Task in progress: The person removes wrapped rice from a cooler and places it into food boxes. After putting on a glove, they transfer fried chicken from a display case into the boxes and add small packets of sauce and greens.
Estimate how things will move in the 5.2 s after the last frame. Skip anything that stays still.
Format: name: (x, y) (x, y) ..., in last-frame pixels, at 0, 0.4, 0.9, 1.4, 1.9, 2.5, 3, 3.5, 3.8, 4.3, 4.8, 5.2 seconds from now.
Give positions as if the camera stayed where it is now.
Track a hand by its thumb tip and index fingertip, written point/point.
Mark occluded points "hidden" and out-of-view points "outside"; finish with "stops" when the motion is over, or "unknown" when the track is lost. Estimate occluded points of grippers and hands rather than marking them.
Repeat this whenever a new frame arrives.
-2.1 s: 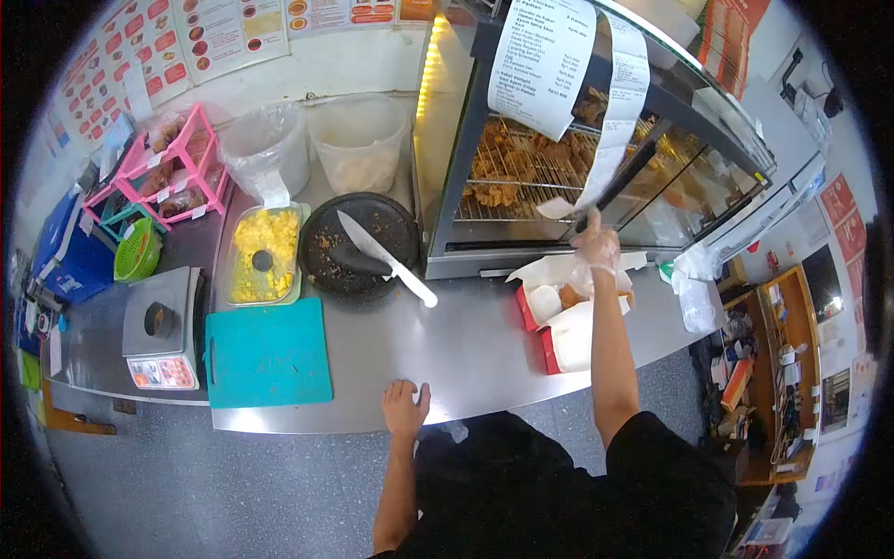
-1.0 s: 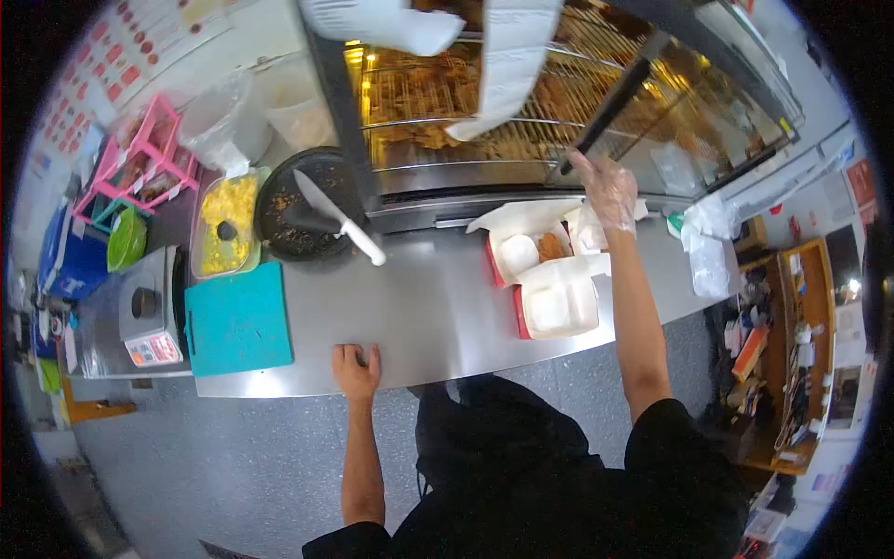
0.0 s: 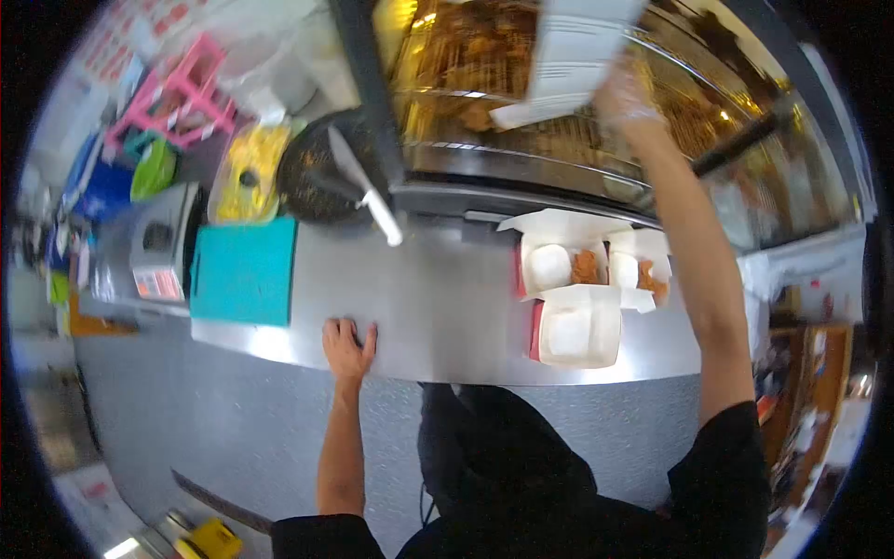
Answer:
sliding glass door: (765, 175) (765, 175) (765, 175) (765, 175) (765, 175) (775, 177) (631, 121) (565, 103) stops
fried chicken piece: hidden (604, 37) (589, 48) (633, 89) (612, 345) (600, 324) stops
left hand: (372, 322)/(354, 329) (367, 324)/(350, 330) (366, 323)/(348, 329) (369, 323)/(352, 330) (376, 320)/(359, 331) (376, 320)/(358, 332) (372, 323)/(353, 332) (370, 325)/(351, 333) (370, 325)/(353, 332) (286, 300)/(288, 300) (239, 130)/(244, 132) (231, 102)/(224, 102)
right hand: (584, 74)/(586, 64) (598, 74)/(597, 60) (579, 74)/(585, 58) (606, 98)/(614, 74) (628, 348)/(628, 344) (663, 197)/(681, 182) (517, 197)/(510, 151) (432, 236)/(423, 187) (443, 308)/(434, 293) (332, 287)/(339, 273) (399, 344)/(409, 339) (391, 349)/(406, 344)

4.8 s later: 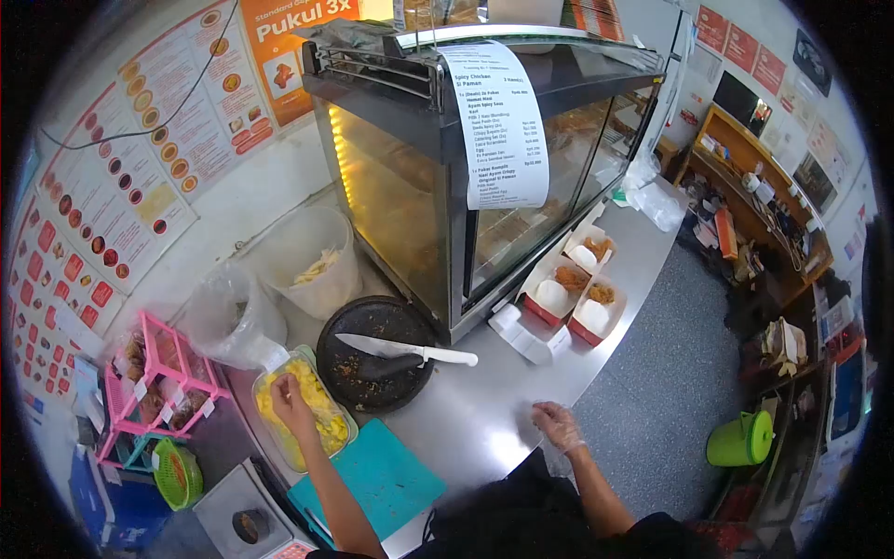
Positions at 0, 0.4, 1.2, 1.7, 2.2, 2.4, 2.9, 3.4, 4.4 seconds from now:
plastic-lined tub of greens packets: (235, 319) (235, 319) (246, 324) (257, 330) (255, 330) (253, 327) (247, 328) (245, 330) (249, 324)
small packet of greens: hidden hidden hidden hidden hidden (278, 315) (478, 369) stops
small packet of greens: hidden hidden hidden hidden hidden hidden (498, 396) (542, 290) (542, 290)
small packet of greens: hidden hidden hidden hidden hidden hidden hidden (577, 303) (593, 249)
left hand: (290, 375)/(293, 376) (240, 362)/(227, 367) (250, 369)/(230, 372) (260, 378)/(238, 382) (256, 374)/(233, 379) (256, 374)/(233, 378) (250, 368)/(228, 363) (251, 366)/(236, 364) (243, 377)/(228, 378)
right hand: (533, 410)/(532, 405) (535, 416)/(535, 407) (336, 367)/(333, 360) (256, 322)/(253, 316) (260, 324)/(265, 322) (250, 323)/(250, 317) (495, 395)/(496, 387) (577, 290)/(580, 283) (601, 352)/(605, 340)

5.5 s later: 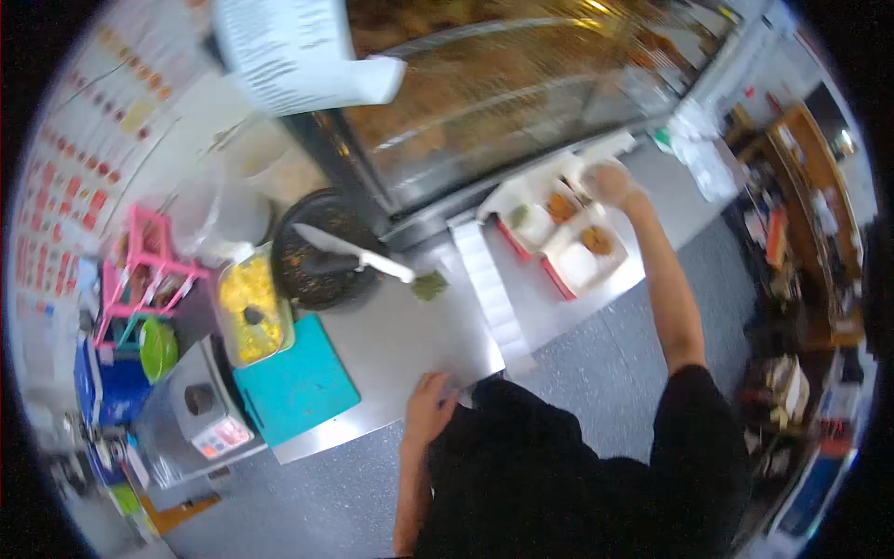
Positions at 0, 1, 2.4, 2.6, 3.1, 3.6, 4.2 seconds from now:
small packet of greens: (429, 284) (429, 284) (597, 272) (563, 260) hidden hidden hidden
left hand: (456, 388)/(450, 371) (400, 360)/(398, 343) (481, 392)/(479, 374) (477, 388)/(474, 372) (495, 392)/(491, 374) (544, 388)/(536, 382) (529, 388)/(524, 388)
right hand: (587, 179)/(593, 180) (514, 261)/(514, 250) (591, 279)/(592, 271) (586, 265)/(588, 254) (584, 272)/(578, 273) (566, 290)/(530, 276) (563, 275)/(520, 259)

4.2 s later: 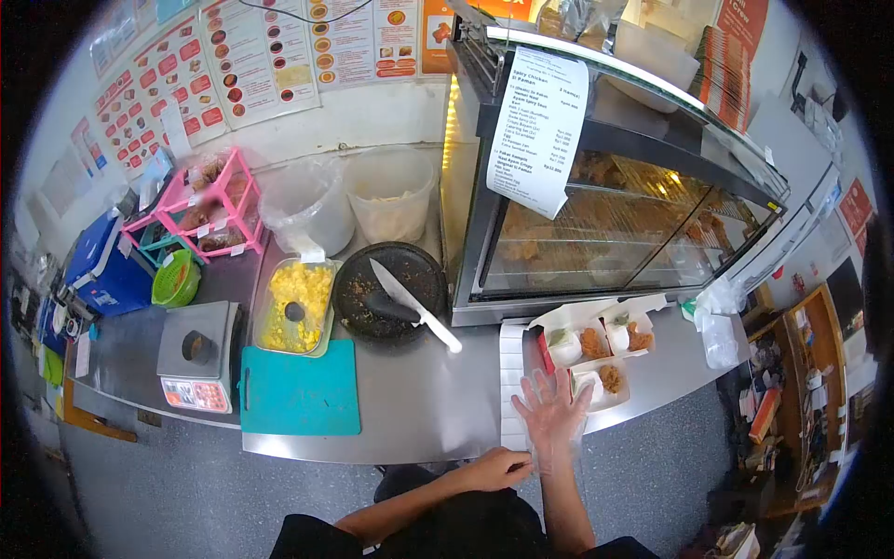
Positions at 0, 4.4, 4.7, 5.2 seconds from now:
right hand: (593, 382)/(559, 364) (557, 382)/(535, 382) (550, 394)/(534, 391) (377, 365)/(378, 368)

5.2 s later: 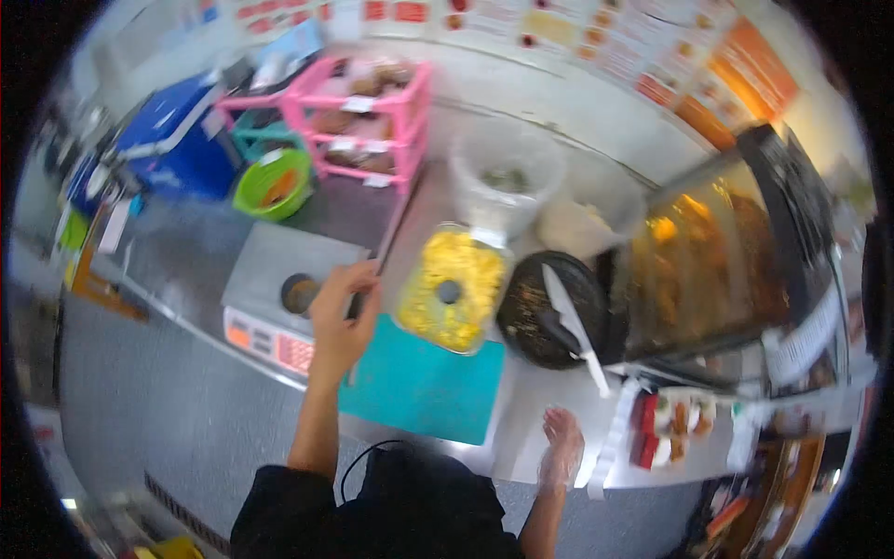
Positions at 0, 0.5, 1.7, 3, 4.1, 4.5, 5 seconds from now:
orange sauce packet: hidden (360, 125) (388, 140) (705, 468) (665, 417) stops
left hand: (377, 284)/(373, 271) (376, 292)/(380, 277) (400, 339)/(407, 329) (528, 453)/(536, 447) (600, 485)/(607, 476) (631, 502)/(626, 495) (575, 500)/(574, 493)
right hand: (571, 412)/(556, 406) (469, 293)/(472, 294) (391, 134)/(392, 133) (722, 477)/(721, 464) (730, 434)/(727, 433) (680, 464)/(673, 449) (647, 432)/(646, 414)

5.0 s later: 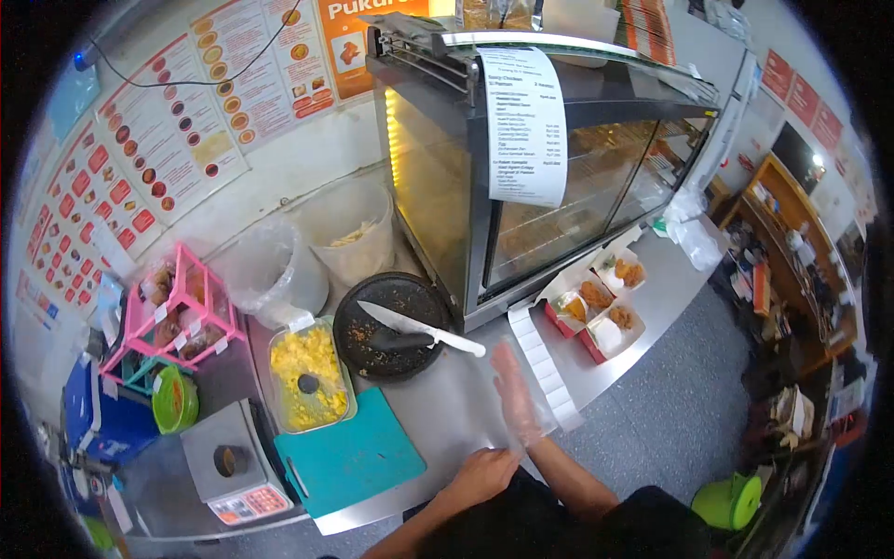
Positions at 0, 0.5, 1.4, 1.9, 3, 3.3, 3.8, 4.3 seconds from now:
brown sauce packet: hidden hidden (214, 336) (222, 331) (297, 385) (297, 384) (466, 360) hidden
left hand: (517, 459)/(515, 452) (355, 515)/(352, 517) (352, 526)/(357, 537) (350, 527)/(354, 535) (348, 523)/(350, 531) (348, 524)/(351, 534) (348, 522)/(349, 531) (512, 432)/(506, 429)
right hand: (512, 359)/(511, 340) (325, 391)/(318, 373) (209, 339)/(216, 337) (218, 343)/(222, 338) (337, 397)/(333, 384) (306, 382)/(307, 378) (469, 359)/(472, 368) (604, 369)/(599, 360)

